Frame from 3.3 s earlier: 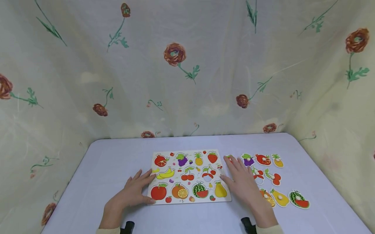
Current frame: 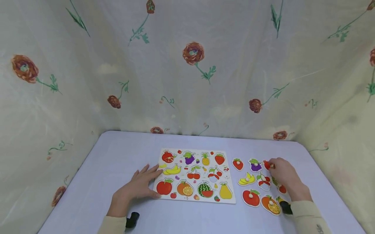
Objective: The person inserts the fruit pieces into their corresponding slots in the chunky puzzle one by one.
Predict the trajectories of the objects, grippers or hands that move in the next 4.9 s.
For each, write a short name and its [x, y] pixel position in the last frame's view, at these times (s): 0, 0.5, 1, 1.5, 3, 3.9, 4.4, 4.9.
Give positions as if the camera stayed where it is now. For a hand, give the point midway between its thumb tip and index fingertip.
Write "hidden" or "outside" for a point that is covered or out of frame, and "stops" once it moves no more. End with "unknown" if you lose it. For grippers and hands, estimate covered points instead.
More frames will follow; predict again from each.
red pomegranate puzzle piece: [268, 165] [269, 165] [268, 165] [270, 164] [232, 159] [208, 159] [199, 159] [190, 158]
right hand: [270, 164] [270, 162] [270, 163] [271, 163] [236, 157] [215, 158] [207, 159] [199, 158]

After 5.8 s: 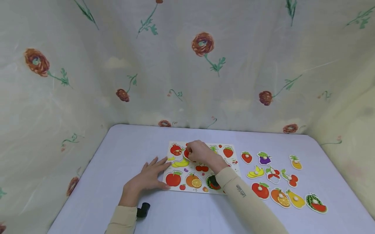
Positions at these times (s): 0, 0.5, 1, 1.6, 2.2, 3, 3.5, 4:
red pomegranate puzzle piece: [189, 153] [183, 151] [176, 150] stops
right hand: [196, 153] [189, 151] [184, 149] stops

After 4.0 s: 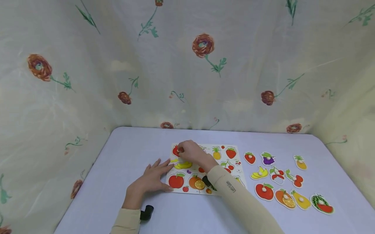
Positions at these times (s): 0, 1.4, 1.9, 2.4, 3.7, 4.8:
right hand: [185, 150] [200, 154] [206, 155] [213, 155] [237, 152] [254, 151]

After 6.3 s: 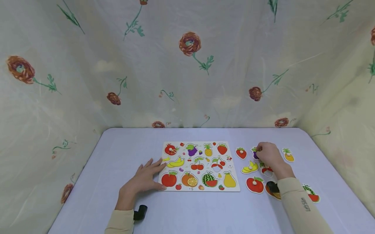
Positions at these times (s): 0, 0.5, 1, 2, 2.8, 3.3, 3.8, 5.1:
purple grape puzzle piece: [257, 153] [256, 153] [257, 153] [243, 150] [230, 149] [218, 149] [209, 151] [196, 151]
right hand: [257, 150] [257, 152] [258, 151] [245, 148] [232, 146] [222, 146] [213, 148] [200, 147]

